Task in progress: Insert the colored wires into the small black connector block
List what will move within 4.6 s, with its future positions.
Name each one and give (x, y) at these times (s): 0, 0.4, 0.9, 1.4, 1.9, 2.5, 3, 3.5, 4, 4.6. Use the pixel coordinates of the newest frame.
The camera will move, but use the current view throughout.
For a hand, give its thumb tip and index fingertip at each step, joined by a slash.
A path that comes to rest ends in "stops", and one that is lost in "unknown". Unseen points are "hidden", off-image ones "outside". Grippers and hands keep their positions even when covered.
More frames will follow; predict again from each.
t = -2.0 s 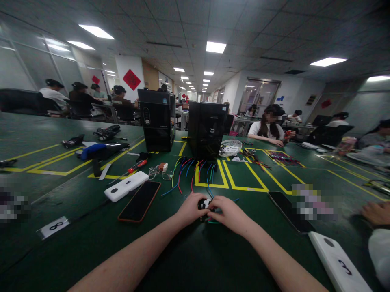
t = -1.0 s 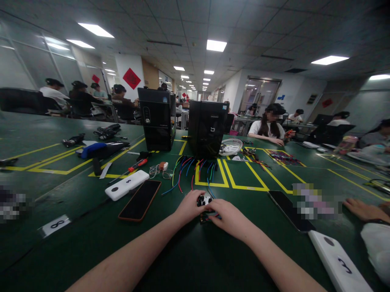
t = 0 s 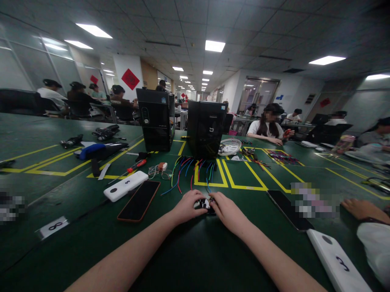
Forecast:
small black connector block with colored wires: (205, 205) (213, 204) (229, 184) (248, 178) stops
left hand: (207, 211)/(207, 200) (205, 209)/(207, 190) (204, 207)/(207, 191) (205, 207)/(208, 197) (205, 208)/(208, 200) stops
right hand: (212, 205)/(207, 197) (215, 208)/(217, 204) (228, 185)/(232, 184) (247, 173)/(252, 174) (251, 173)/(250, 172) (250, 172)/(249, 172) (247, 174)/(246, 175) (256, 176)/(253, 174) (254, 179)/(251, 178) (253, 177)/(251, 177)

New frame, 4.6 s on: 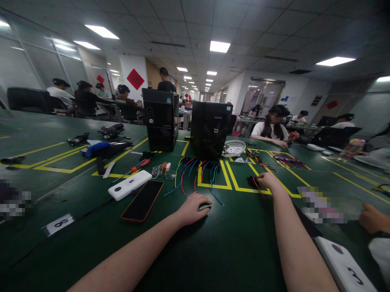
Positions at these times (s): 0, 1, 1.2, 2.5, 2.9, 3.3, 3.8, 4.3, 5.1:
small black connector block with colored wires: (253, 182) (254, 182) (254, 182) (251, 181) (251, 181) (251, 181) (250, 181) (235, 190) (205, 206)
right hand: (258, 181)/(256, 180) (260, 174)/(262, 182) (259, 173)/(263, 179) (257, 176)/(255, 176) (256, 177)/(254, 177) (255, 176)/(254, 176) (252, 176)/(254, 180) (240, 189)/(239, 189) (211, 207)/(207, 208)

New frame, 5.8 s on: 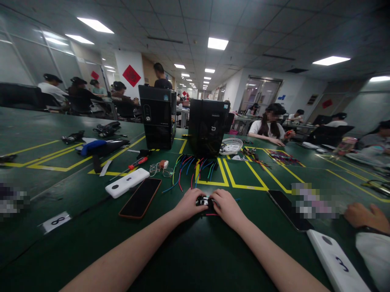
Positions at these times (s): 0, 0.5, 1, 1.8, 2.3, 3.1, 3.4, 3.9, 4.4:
left hand: (207, 208)/(206, 198) (206, 207)/(206, 198) (208, 209)/(207, 199) (206, 206)/(206, 197) (207, 207)/(208, 198) (209, 214)/(212, 197) (209, 213)/(214, 200) (204, 204)/(206, 188) (208, 212)/(212, 198)
right hand: (213, 201)/(209, 200) (213, 199)/(210, 199) (209, 198)/(207, 197) (215, 216)/(211, 216) (213, 207)/(211, 207) (214, 201)/(212, 202) (215, 202)/(210, 201) (209, 217)/(208, 217) (214, 200)/(212, 199)

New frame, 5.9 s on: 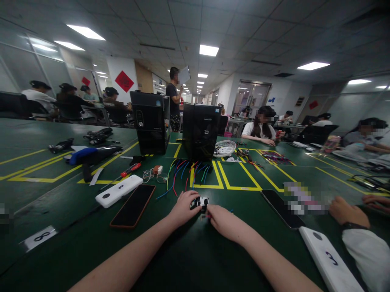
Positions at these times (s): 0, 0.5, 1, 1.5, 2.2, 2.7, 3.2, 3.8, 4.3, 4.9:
small black connector block with colored wires: (202, 204) (209, 207) (228, 183) (238, 177) (238, 176) (238, 178) (238, 179) (237, 179) (236, 178) (248, 182)
right hand: (212, 217)/(207, 216) (210, 214)/(212, 206) (226, 184)/(232, 184) (239, 171)/(245, 175) (240, 174)/(238, 172) (245, 169)/(245, 166) (242, 178)/(240, 176) (242, 178)/(239, 176) (240, 180)/(238, 177) (256, 178)/(254, 177)

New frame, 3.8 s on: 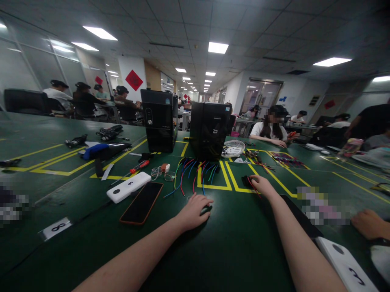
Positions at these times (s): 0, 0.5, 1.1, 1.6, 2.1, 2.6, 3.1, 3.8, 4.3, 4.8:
small black connector block with colored wires: (247, 181) (246, 181) (259, 185) (258, 185) (258, 185) (258, 185) (236, 187) (206, 206) stops
right hand: (253, 181)/(249, 178) (251, 183)/(248, 180) (268, 182)/(266, 180) (262, 180)/(261, 179) (263, 180)/(262, 180) (263, 181)/(262, 181) (238, 186)/(240, 184) (213, 208)/(209, 208) stops

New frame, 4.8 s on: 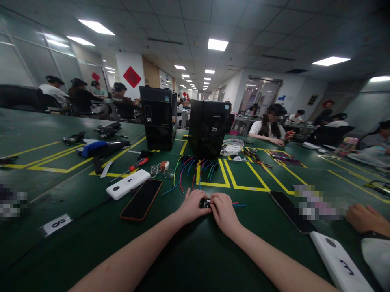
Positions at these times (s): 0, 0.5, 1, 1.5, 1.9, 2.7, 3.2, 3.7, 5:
right hand: (213, 204)/(209, 205) (211, 205)/(208, 204) (213, 206)/(208, 201) (216, 202)/(213, 203) (209, 215)/(207, 209) (212, 214)/(205, 213) (212, 227)/(207, 224) (209, 227)/(205, 224) (213, 210)/(212, 197)

